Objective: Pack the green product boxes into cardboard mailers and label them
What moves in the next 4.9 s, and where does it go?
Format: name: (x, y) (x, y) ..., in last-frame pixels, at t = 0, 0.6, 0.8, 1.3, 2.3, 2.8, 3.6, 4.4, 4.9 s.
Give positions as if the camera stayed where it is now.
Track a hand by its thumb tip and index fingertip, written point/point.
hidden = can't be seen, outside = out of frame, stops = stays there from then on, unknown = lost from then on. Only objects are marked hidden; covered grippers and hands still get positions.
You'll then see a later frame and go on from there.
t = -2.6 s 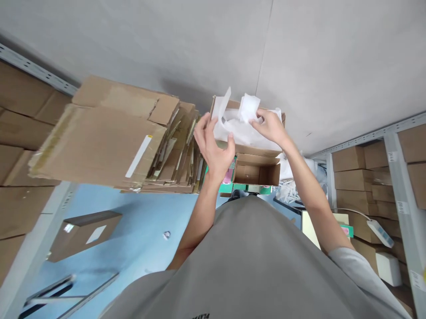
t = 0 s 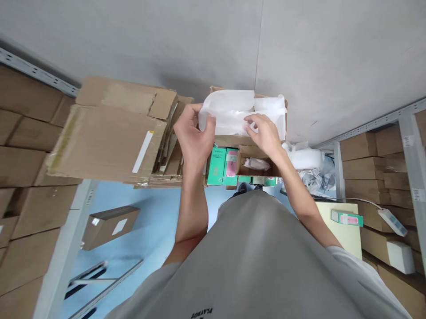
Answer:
small brown cardboard mailer: (258, 162) (258, 162) (258, 162) (258, 162) (264, 167) (313, 208) (352, 257) (345, 252) (345, 252)
large white foam sheet: (226, 108) (243, 119) (264, 158) (262, 166) (261, 163) (312, 202) (355, 257) (339, 250) (348, 255)
left hand: (216, 112)/(209, 114) (222, 118)/(213, 114) (251, 149)/(249, 145) (257, 170)/(264, 160) (237, 167)/(239, 158) (289, 190)/(296, 182) (338, 235)/(342, 231) (334, 245)/(333, 240) (341, 218)/(343, 212)
right hand: (242, 125)/(242, 125) (247, 158)/(255, 135) (260, 170)/(263, 161) (263, 174)/(264, 158) (285, 175)/(284, 179) (323, 227)/(316, 231) (351, 278)/(348, 277) (332, 248)/(330, 242) (348, 262)/(347, 257)

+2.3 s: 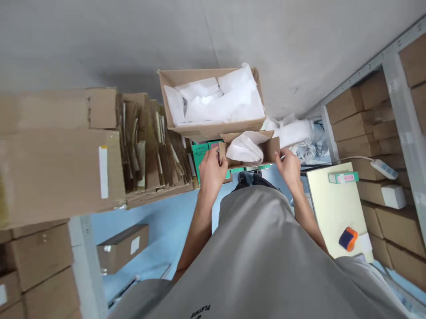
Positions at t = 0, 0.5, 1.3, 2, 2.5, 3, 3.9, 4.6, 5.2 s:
small brown cardboard mailer: (251, 151) (310, 178) (351, 209) (345, 207) stops
green and pink product box: (343, 177) (343, 177) (343, 177) (343, 177) (343, 178) (342, 173) (348, 209) (344, 208) (339, 207)
large white foam sheet: (247, 147) (307, 173) (354, 208) (339, 206) (348, 208) (348, 208) hidden hidden hidden
left hand: (223, 159)/(222, 148) (283, 167)/(289, 158) (337, 194)/(340, 190) (334, 203)/(334, 199) (337, 179)/(339, 172) (336, 179)/(333, 172) (339, 198)/(349, 198) (335, 197)/(342, 197) (333, 199)/(340, 197)
right hand: (276, 153)/(276, 157) (322, 193)/(317, 198) (352, 225)/(350, 225) (334, 206)/(331, 202) (349, 214)/(347, 209) (370, 230)/(366, 225) (351, 225)/(358, 218) (349, 224)/(353, 216) (344, 222)/(349, 215)

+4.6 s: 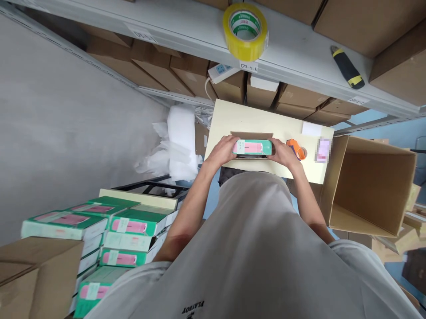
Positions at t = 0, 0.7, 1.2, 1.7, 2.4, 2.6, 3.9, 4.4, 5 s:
small brown cardboard mailer: (252, 146) (252, 146) (249, 148) (184, 174) (66, 292) (58, 300) outside stops
green and pink product box: (253, 147) (251, 151) (248, 151) (182, 180) outside outside outside stops
thin white foam piece: hidden hidden hidden hidden hidden hidden hidden outside (33, 318)
left hand: (234, 154)/(241, 142) (236, 156)/(241, 143) (224, 152)/(226, 152) (157, 196)/(160, 196) outside outside outside outside (66, 302)/(76, 291)
right hand: (269, 156)/(267, 142) (268, 156)/(267, 144) (273, 152)/(273, 155) (214, 165)/(222, 166) (66, 262)/(94, 247) (48, 276)/(78, 258) outside outside outside/(11, 290)

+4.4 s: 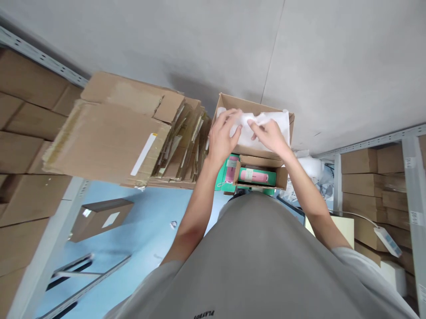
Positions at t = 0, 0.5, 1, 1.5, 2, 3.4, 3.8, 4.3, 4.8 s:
thin white foam piece: (248, 124) (268, 176) (264, 174) (264, 174) (264, 174) (264, 174) (264, 174) hidden hidden
white foam strip: hidden hidden hidden hidden hidden hidden (254, 158) (266, 175) (262, 174)
left hand: (243, 127)/(242, 115) (257, 176)/(261, 178) (241, 133)/(244, 129) (238, 126)/(234, 119) (237, 123)/(230, 108) (238, 128)/(239, 125) (243, 163)/(246, 163) (254, 176)/(258, 179) (247, 172)/(247, 164)
right hand: (242, 119)/(250, 136) (280, 174)/(283, 165) (265, 145)/(263, 140) (250, 124)/(247, 124) (257, 117)/(255, 118) (286, 142)/(281, 146) (276, 176)/(274, 176) (273, 177)/(269, 175) (283, 176)/(283, 176)

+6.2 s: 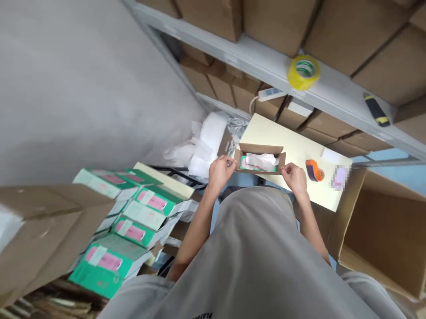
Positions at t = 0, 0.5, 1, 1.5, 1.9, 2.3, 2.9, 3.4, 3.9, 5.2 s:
small brown cardboard mailer: (260, 159) (288, 154) (286, 156) (287, 154) (286, 157) (284, 156) (287, 157) (288, 156) (286, 152) (286, 152)
green and pink product box: (252, 163) (281, 156) hidden hidden hidden hidden hidden hidden hidden hidden
orange and blue tape dispenser: (314, 171) (314, 171) (314, 171) (314, 171) (314, 171) (314, 171) (313, 170) (315, 164) (302, 142) (290, 161)
white foam strip: (262, 161) (289, 155) (288, 154) (288, 154) hidden hidden hidden hidden hidden hidden
left hand: (235, 162)/(234, 165) (266, 155)/(265, 155) (271, 170)/(273, 155) (272, 155)/(274, 139) (271, 154)/(272, 153) (269, 154)/(269, 154) (270, 152)/(272, 152) (277, 153)/(280, 153) (293, 155)/(289, 153) (289, 151)/(284, 152)
right hand: (282, 168)/(282, 173) (301, 167)/(300, 168) (294, 165)/(294, 161) (298, 161)/(303, 151) (299, 161)/(297, 161) (298, 161)/(296, 161) (310, 176)/(312, 175) (313, 167)/(311, 170) (299, 152)/(294, 150) (290, 171)/(288, 168)

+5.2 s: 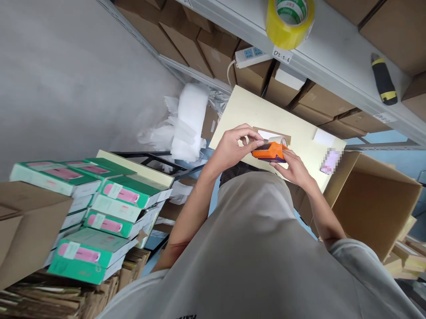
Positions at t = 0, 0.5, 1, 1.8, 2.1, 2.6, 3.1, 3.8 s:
orange and blue tape dispenser: (270, 152) (268, 156) (279, 144) (277, 140) (278, 141) (290, 143) (306, 153) (289, 158)
left hand: (265, 142)/(259, 142) (258, 144)/(257, 147) (236, 133)/(236, 135) (250, 136)/(248, 139) (247, 135)/(242, 134) (252, 137)/(249, 137) (253, 137)/(250, 137) (235, 129)/(234, 128)
right hand: (269, 164)/(268, 159) (267, 162)/(274, 170) (280, 150)/(293, 155) (272, 144)/(287, 147) (272, 145)/(284, 148) (283, 147)/(295, 154) (294, 156)/(304, 160) (281, 160)/(290, 166)

